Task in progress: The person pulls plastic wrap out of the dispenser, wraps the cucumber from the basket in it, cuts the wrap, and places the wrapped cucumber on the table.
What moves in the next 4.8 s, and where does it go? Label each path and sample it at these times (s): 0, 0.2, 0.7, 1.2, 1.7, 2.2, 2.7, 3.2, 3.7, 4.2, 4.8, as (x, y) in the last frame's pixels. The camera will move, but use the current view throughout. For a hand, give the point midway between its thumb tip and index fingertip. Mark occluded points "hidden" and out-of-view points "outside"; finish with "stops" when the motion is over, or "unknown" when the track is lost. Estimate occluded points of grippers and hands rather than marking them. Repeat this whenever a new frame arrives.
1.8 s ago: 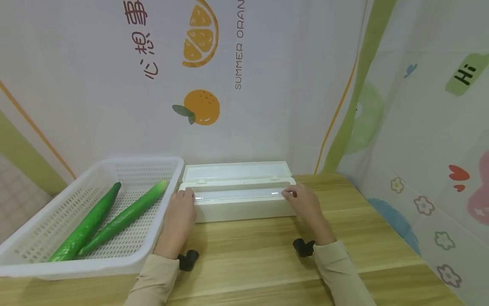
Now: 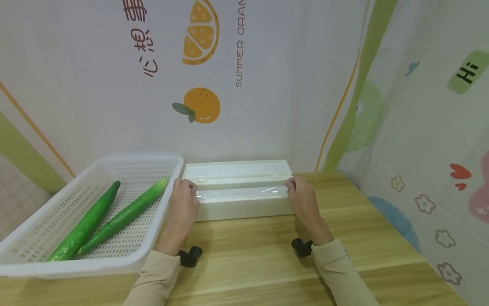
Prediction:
clear plastic wrap: (242, 191) (242, 191) (242, 190) (242, 188) (240, 186) (240, 184) (241, 183) (241, 182) (241, 180) stops
left hand: (190, 188) (190, 188) (188, 185) (186, 181) (186, 180) (184, 180) (183, 176) (179, 170) (177, 165) (174, 162) (172, 160)
right hand: (284, 183) (284, 182) (285, 180) (287, 176) (288, 173) (288, 177) (290, 173) (292, 168) (295, 164) (298, 160) (301, 158)

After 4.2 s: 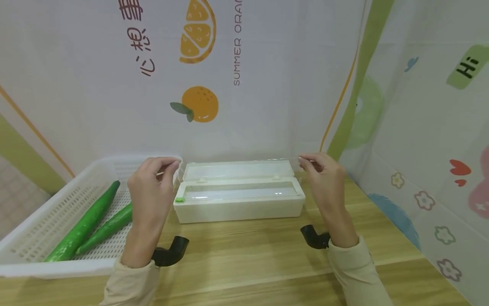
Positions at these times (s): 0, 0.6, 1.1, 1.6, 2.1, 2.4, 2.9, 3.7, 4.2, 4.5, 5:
clear plastic wrap: (240, 177) (240, 176) (240, 174) (240, 173) (240, 172) (240, 170) (241, 171) (241, 171) (240, 184) (241, 196) (242, 236)
left hand: (172, 161) (169, 159) (167, 156) (165, 154) (161, 153) (159, 151) (157, 151) (152, 152) (153, 172) (150, 192) (167, 262)
right hand: (297, 158) (300, 156) (302, 153) (305, 150) (308, 148) (310, 146) (313, 146) (319, 149) (324, 178) (327, 198) (308, 257)

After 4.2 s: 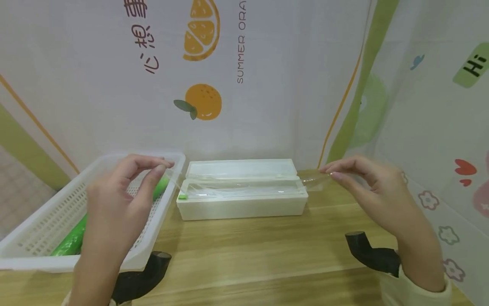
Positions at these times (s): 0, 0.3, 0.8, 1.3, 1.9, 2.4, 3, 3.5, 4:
clear plastic wrap: (244, 182) (245, 194) (243, 238) (241, 252) (240, 252) (241, 252) (241, 254) stops
left hand: (157, 169) (154, 189) (171, 258) (184, 297) (190, 299) outside outside outside outside
right hand: (328, 177) (331, 196) (311, 255) (296, 279) (287, 287) (286, 290) outside unknown

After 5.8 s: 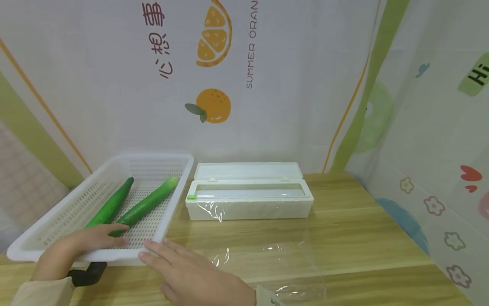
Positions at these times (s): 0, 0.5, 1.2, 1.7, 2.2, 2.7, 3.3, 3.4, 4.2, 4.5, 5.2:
clear plastic wrap: (253, 254) (253, 254) (253, 254) (253, 254) (253, 254) (253, 254) (253, 254) (253, 254) (253, 254) (253, 254) (247, 233)
green cucumber with pale tip: (140, 211) (139, 204) (137, 193) (121, 190) (115, 164) (189, 184) (252, 219) (252, 225) (254, 257) stops
white plastic basket: (118, 208) (118, 208) (120, 204) (114, 207) (129, 199) stops
right hand: (147, 271) (148, 270) (153, 258) (154, 260) (167, 234) (237, 186) (291, 232) (292, 237) (289, 261) (289, 263) (283, 286)

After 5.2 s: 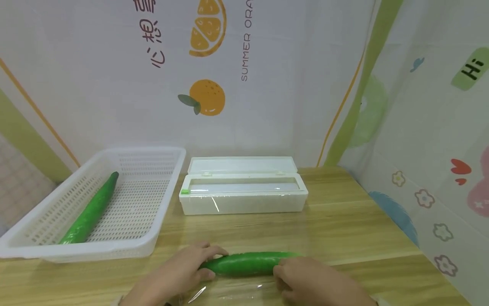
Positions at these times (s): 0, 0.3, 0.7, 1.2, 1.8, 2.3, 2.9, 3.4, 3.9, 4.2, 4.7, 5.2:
clear plastic wrap: (246, 243) (247, 241) (248, 240) (248, 237) (250, 235) stops
left hand: (219, 266) (218, 267) (218, 265) (214, 276) (211, 263) (202, 256) (201, 260) (206, 254) (209, 256) (209, 267) stops
right hand: (281, 291) (283, 293) (282, 281) (281, 269) (287, 270) (296, 263) (295, 253) (294, 249) (292, 247) (291, 247) (296, 237) (285, 259)

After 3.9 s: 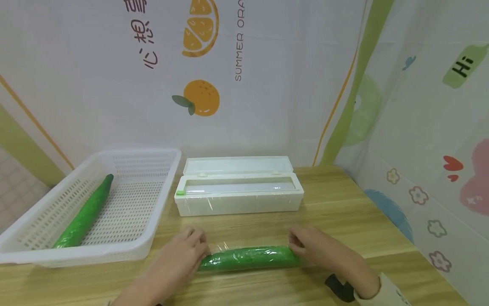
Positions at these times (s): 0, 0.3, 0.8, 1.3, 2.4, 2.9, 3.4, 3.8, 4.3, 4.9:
clear plastic wrap: (243, 234) (243, 234) (243, 232) (243, 232) (243, 226) (242, 222) (242, 220) (241, 218) (241, 216) (241, 212)
green cucumber with pale tip: (247, 258) (248, 260) (248, 258) (246, 257) (244, 249) (244, 246) (243, 242) (242, 239) (242, 234) (242, 229)
left hand: (205, 257) (205, 268) (206, 267) (207, 265) (202, 248) (203, 240) (204, 247) (202, 241) (201, 234) (201, 230)
right hand: (287, 247) (287, 246) (292, 236) (281, 258) (282, 250) (281, 246) (279, 238) (279, 233) (278, 233) (277, 226)

